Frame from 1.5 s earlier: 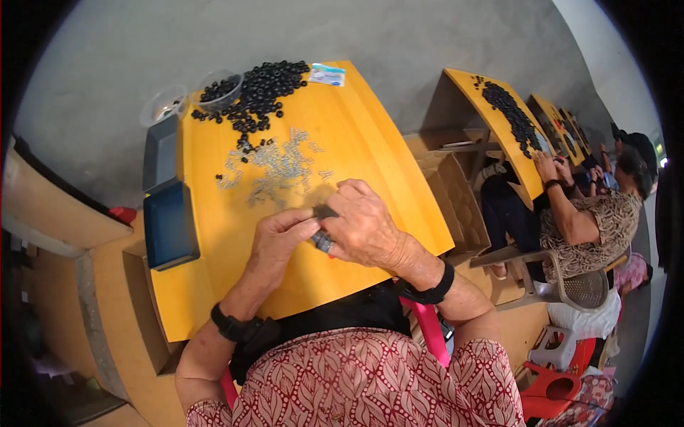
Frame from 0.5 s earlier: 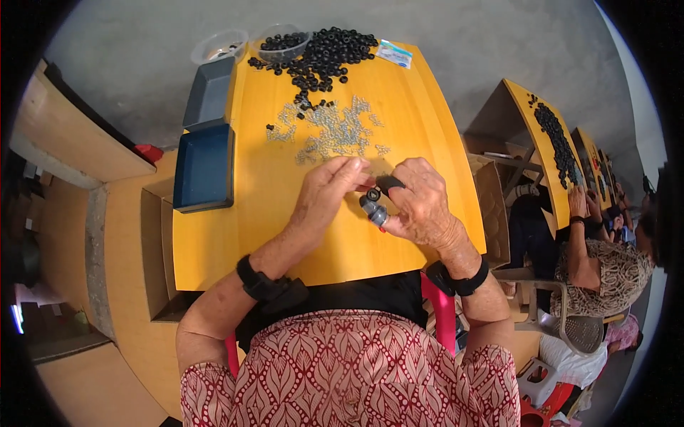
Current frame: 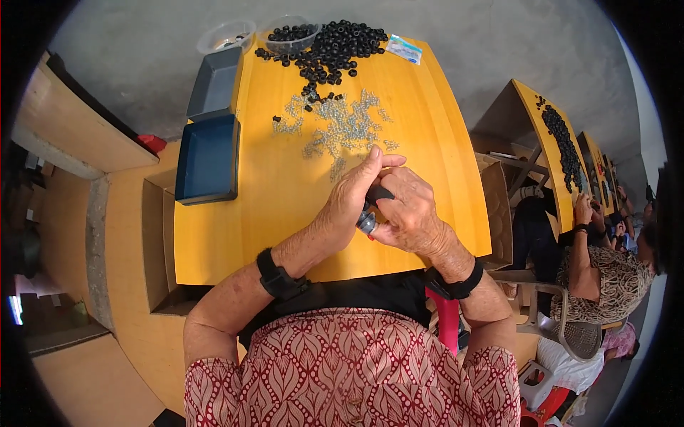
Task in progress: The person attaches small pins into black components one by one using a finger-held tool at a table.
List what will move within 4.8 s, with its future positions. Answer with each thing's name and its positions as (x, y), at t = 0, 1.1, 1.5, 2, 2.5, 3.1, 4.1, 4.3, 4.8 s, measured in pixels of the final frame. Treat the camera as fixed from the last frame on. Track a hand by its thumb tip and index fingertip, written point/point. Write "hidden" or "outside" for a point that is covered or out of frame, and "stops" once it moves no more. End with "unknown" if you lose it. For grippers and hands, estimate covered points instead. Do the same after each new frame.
black plastic ring: hidden (300, 160) (130, 200) hidden hidden hidden hidden hidden hidden
left hand: (372, 148)/(403, 164) (289, 169)/(294, 148) (126, 203)/(125, 196) (124, 197)/(126, 185) (254, 201)/(263, 192) (272, 202)/(281, 198) (321, 191)/(331, 185) (204, 81)/(214, 38) (305, 97)/(313, 93)
right hand: (370, 215)/(378, 204) (392, 204)/(395, 184) (414, 201)/(415, 189) (444, 212)/(450, 204) (461, 215)/(464, 207) (461, 212)/(464, 202) (452, 142)/(452, 136) (434, 105)/(433, 101) (351, 74)/(355, 65)

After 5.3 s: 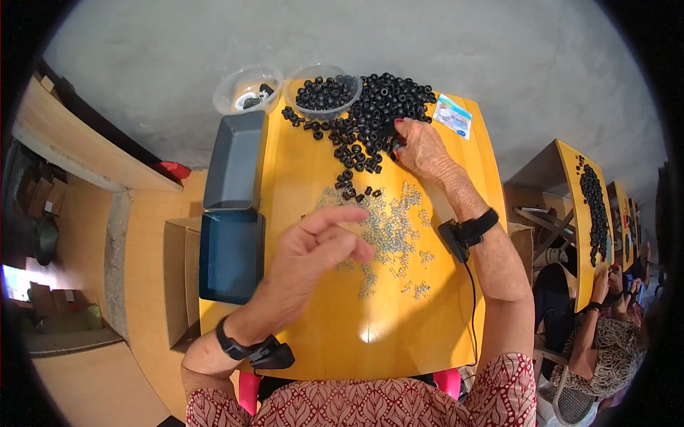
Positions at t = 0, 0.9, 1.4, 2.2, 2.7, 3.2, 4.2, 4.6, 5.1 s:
black plastic ring: hidden (370, 233) (373, 238) (365, 245) (346, 247) (347, 247) (345, 249) stops
left hand: (349, 234)/(359, 210) (360, 230)/(368, 222) (365, 236)/(376, 227) (361, 247)/(369, 236) (344, 248)/(351, 239) (344, 249)/(351, 239) (343, 251)/(349, 241) (341, 249)/(346, 238) (339, 249)/(345, 238)
right hand: (397, 148)/(398, 130) (388, 249)/(383, 231) (396, 264)/(388, 245) (441, 194)/(441, 179) (403, 214)/(405, 204) (410, 212)/(397, 195) (430, 210)/(428, 200) (449, 249)/(453, 238) (433, 260)/(431, 244)

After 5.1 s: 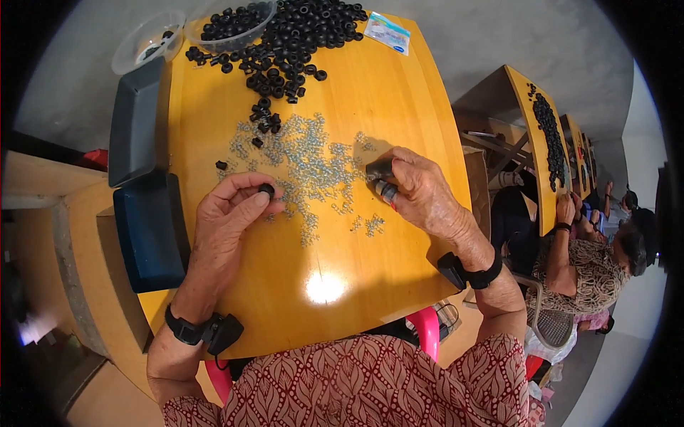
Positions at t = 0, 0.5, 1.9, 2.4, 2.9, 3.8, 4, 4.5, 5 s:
black plastic ring: (266, 191) hidden (268, 187) (271, 189) (278, 174) (281, 176) (280, 173) (278, 177) (304, 204)
small silver metal pin: hidden hidden hidden hidden hidden hidden hidden (351, 205) (356, 221)
right hand: (382, 189)/(377, 170) (380, 181)/(382, 170) (379, 181)/(379, 168) (373, 175)/(368, 156) (392, 207)/(389, 191) (389, 194)/(392, 183) (375, 213)/(385, 200) (366, 220)/(375, 209) (358, 217)/(355, 184)

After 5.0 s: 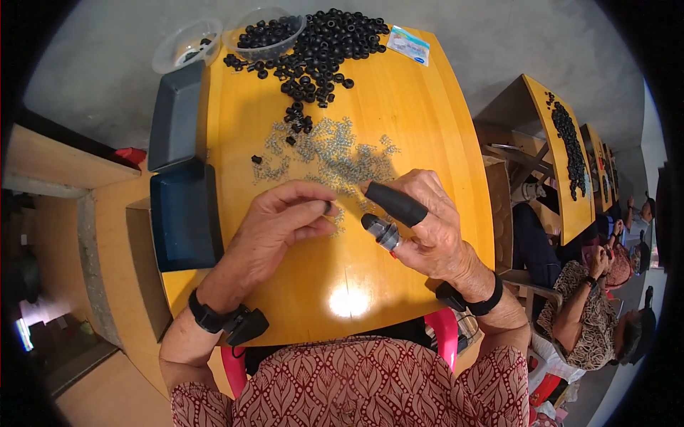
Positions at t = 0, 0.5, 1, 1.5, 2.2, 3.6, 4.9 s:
black plastic ring: (326, 207) hidden hidden hidden hidden (368, 275) (372, 268)
small silver metal pin: (375, 225) (379, 244) (383, 268) hidden hidden (382, 274) hidden
left hand: (317, 200)/(329, 191) (360, 245)/(365, 246) (374, 268)/(383, 264) (383, 280)/(390, 274) (368, 264)/(375, 254) (370, 278)/(378, 265) (367, 274)/(374, 251)
right hand: (376, 222)/(374, 190) (378, 261)/(363, 242) (393, 294)/(405, 263) (396, 294)/(401, 288) (387, 287)/(384, 274) (391, 278)/(395, 264) (390, 291)/(397, 279)

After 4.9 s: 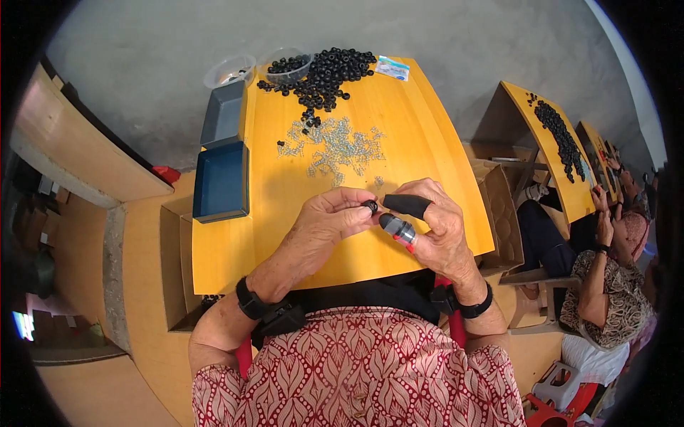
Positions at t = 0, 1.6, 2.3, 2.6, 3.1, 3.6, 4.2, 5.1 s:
black plastic ring: (370, 207) hidden (353, 204) (348, 200) (337, 199) (332, 199) stops
left hand: (365, 209)/(371, 195) (344, 215)/(349, 204) (347, 208)/(353, 199) (341, 202)/(350, 192) (333, 201)/(339, 192) (328, 201)/(333, 192) stops
right hand: (387, 226)/(389, 206) (363, 240)/(366, 229) (408, 166)/(403, 150) (399, 108)/(400, 96) (373, 102)/(377, 95) (388, 118)/(396, 115) (349, 104)/(354, 95) (339, 175)/(333, 153)

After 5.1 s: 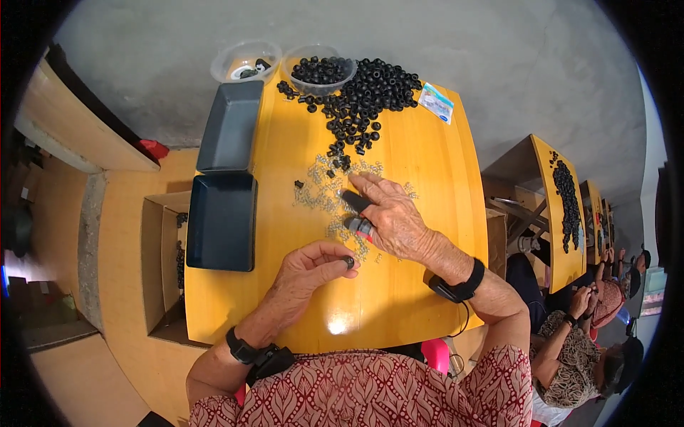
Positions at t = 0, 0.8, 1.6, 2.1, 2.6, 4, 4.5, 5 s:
black plastic ring: (347, 262) (346, 261) (346, 260) (332, 239) (366, 270) (392, 289) (403, 298) (408, 304)
small black plastic insert: hidden hidden hidden hidden (381, 280) (401, 299) (421, 298) (420, 304)
left hand: (345, 266)/(351, 256) (343, 264)/(349, 254) (342, 263)/(348, 252) (327, 244)/(332, 231) (366, 285)/(368, 260) (389, 299)/(396, 278) (398, 305)/(408, 285) (402, 308)/(409, 294)
right hand: (357, 224)/(356, 198) (382, 139)/(386, 131) (360, 157)/(364, 145) (362, 267)/(350, 249) (388, 296)/(393, 277) (405, 308)/(415, 303) (430, 309)/(435, 299) (429, 314)/(435, 306)

